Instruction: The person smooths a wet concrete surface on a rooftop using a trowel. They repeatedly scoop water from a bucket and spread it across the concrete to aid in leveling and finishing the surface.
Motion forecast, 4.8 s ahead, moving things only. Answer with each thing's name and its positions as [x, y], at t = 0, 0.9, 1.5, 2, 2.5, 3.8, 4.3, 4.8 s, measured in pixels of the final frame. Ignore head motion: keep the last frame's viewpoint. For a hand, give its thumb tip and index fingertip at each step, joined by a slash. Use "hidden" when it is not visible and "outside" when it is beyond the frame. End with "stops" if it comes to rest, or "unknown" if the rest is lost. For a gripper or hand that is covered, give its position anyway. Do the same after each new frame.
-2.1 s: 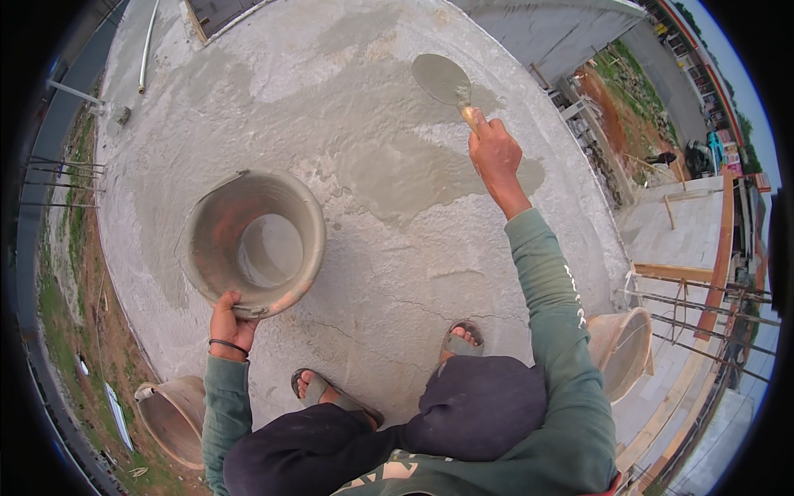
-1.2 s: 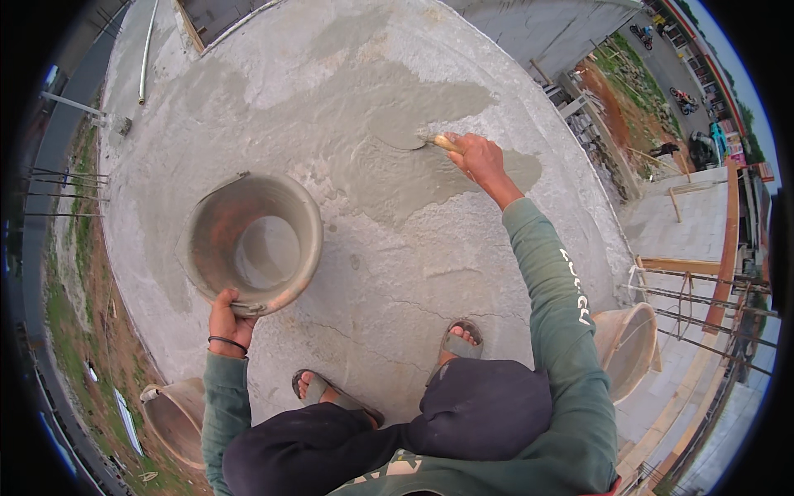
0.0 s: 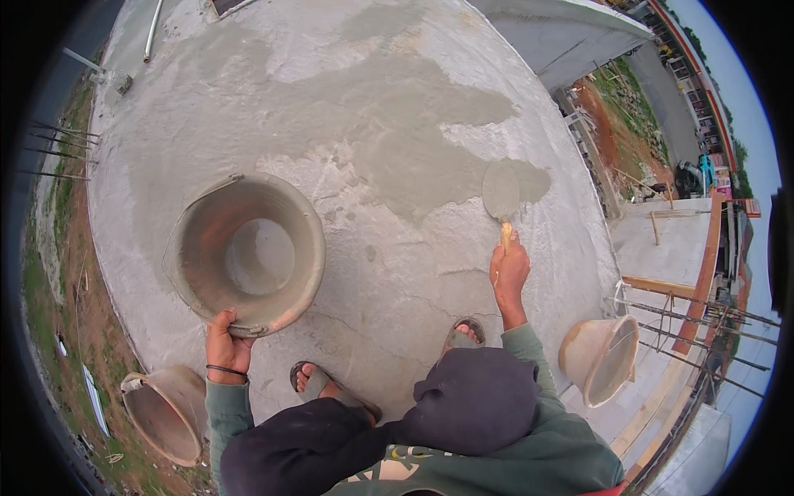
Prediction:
cement-coated grey bucket: [249, 254] [234, 255] [244, 235] [257, 221] [342, 181] [563, 229] [532, 215] [458, 183]
round trowel with wooden handle: [504, 211] [434, 177] [493, 189] [522, 202] [529, 206] [542, 303] [550, 320] [557, 291]
left hand: [232, 312]/[230, 295] [218, 311]/[218, 301] [213, 289]/[216, 284] [216, 275]/[220, 263] [283, 215]/[286, 194] [528, 237]/[539, 199] [501, 230]/[491, 198] [424, 215]/[408, 184]
right hand: [501, 246]/[514, 230] [419, 210]/[431, 200] [490, 222]/[498, 214] [527, 228]/[534, 221] [526, 237]/[533, 231] [531, 335]/[543, 326] [537, 349]/[551, 344] [538, 319]/[552, 311]

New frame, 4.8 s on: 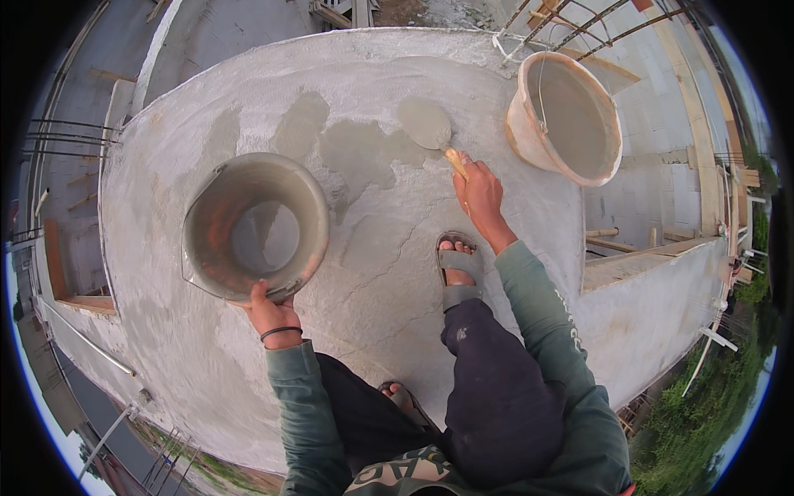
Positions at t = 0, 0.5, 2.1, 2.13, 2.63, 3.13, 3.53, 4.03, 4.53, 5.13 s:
cement-coated grey bucket: [257, 228] [239, 249] [267, 217] [266, 219] [257, 219] [234, 235] [220, 252] [205, 270] [194, 286] [188, 308]
round trowel with wooden handle: [438, 139] [375, 151] [433, 80] [433, 84] [424, 108] [402, 112] [380, 150] [404, 155] [391, 199] [334, 233]
left hand: [263, 281]/[245, 272] [248, 297]/[232, 290] [271, 269]/[250, 263] [269, 272]/[249, 265] [262, 272]/[243, 267] [246, 288]/[230, 282] [233, 304]/[220, 298] [223, 317]/[211, 311] [217, 328]/[205, 323] [217, 352]/[208, 345]
right hand: [456, 178]/[458, 155] [420, 167]/[409, 147] [456, 107]/[456, 93] [457, 110]/[457, 96] [458, 126]/[456, 110] [436, 138]/[429, 119] [429, 164]/[418, 144] [431, 187]/[431, 166] [428, 220]/[428, 195] [372, 250]/[366, 227]

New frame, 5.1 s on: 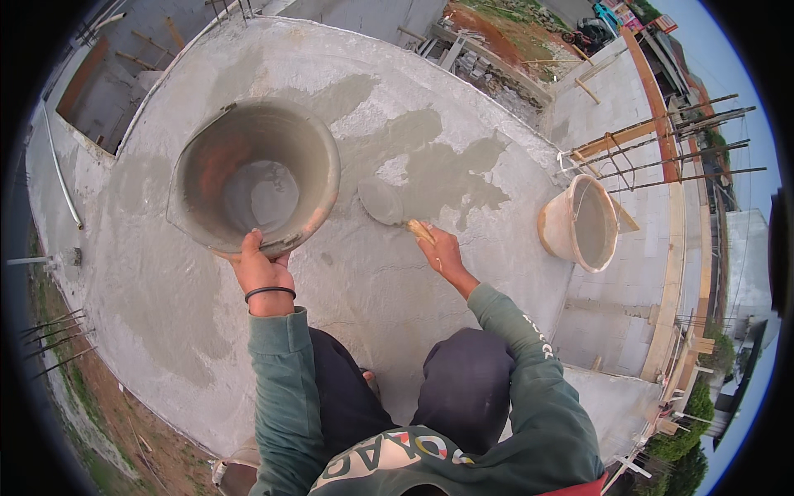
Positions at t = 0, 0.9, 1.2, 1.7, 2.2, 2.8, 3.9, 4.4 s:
cement-coated grey bucket: [257, 177] [236, 236] [238, 238] [229, 248] [200, 272] [176, 265] [211, 150] [183, 177]
round trowel with wooden handle: [397, 216] [374, 175] [434, 141] [338, 200] [326, 199] [421, 157] [291, 166] [323, 146]
left hand: [257, 233]/[235, 227] [222, 310]/[227, 302] [228, 319]/[231, 309] [222, 326]/[226, 317] [204, 345]/[206, 337] [189, 296]/[178, 305] [227, 187]/[198, 180] [194, 214]/[172, 224]
right hand: [419, 244]/[424, 225] [393, 198]/[390, 182] [448, 160]/[451, 153] [364, 214]/[363, 203] [355, 206]/[356, 199] [419, 183]/[431, 178] [308, 181]/[317, 176] [330, 174]/[339, 167]

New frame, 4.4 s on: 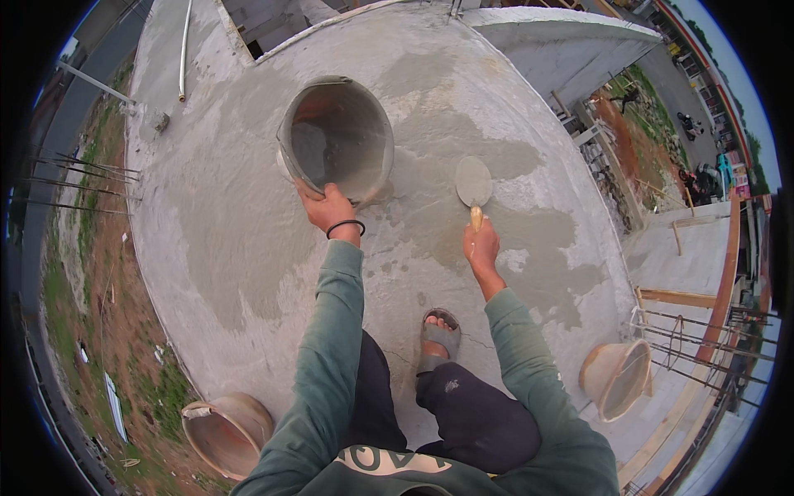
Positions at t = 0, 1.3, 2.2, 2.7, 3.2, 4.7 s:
cement-coated grey bucket: [336, 141] [191, 246] [172, 302] [175, 301] [178, 301] [153, 217]
round trowel with wooden handle: [475, 196] [343, 173] [265, 147] [248, 150] [248, 165] [228, 205]
left hand: [329, 186]/[297, 177] [201, 278]/[195, 288] [184, 329]/[188, 330] [188, 329]/[192, 330] [189, 328]/[192, 330] [172, 249]/[147, 251]
right hand: [467, 225]/[476, 223] [347, 196]/[355, 192] [276, 161]/[282, 159] [259, 162]/[264, 158] [268, 165]/[266, 155] [249, 203]/[249, 190]

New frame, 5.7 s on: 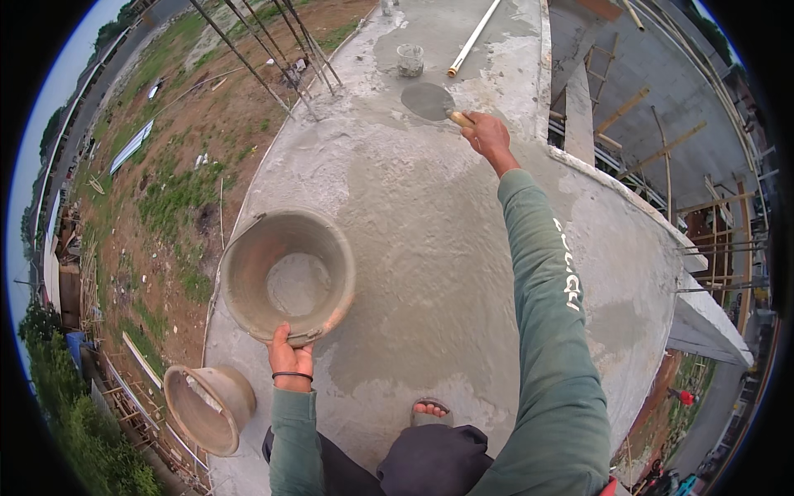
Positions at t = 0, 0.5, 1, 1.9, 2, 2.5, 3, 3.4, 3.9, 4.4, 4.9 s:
cement-coated grey bucket: [288, 277] [277, 310] [278, 320] [278, 311] [281, 309] [341, 330] [453, 471] outside outside outside outside
round trowel with wooden handle: [442, 109] [494, 124] [392, 105] [537, 160] [550, 180] [495, 341] outside outside outside outside outside
left hand: [284, 324]/[279, 315] [277, 358]/[274, 347] [282, 365]/[280, 356] [277, 358]/[275, 348] [281, 356]/[274, 342] [317, 371]/[305, 339] [412, 470]/[426, 447] outside outside outside outside
right hand: [466, 131]/[464, 115] [501, 145]/[509, 140] [401, 112]/[410, 112] [542, 165]/[557, 175] [554, 189]/[566, 198] [503, 402]/[508, 389] outside outside outside outside outside

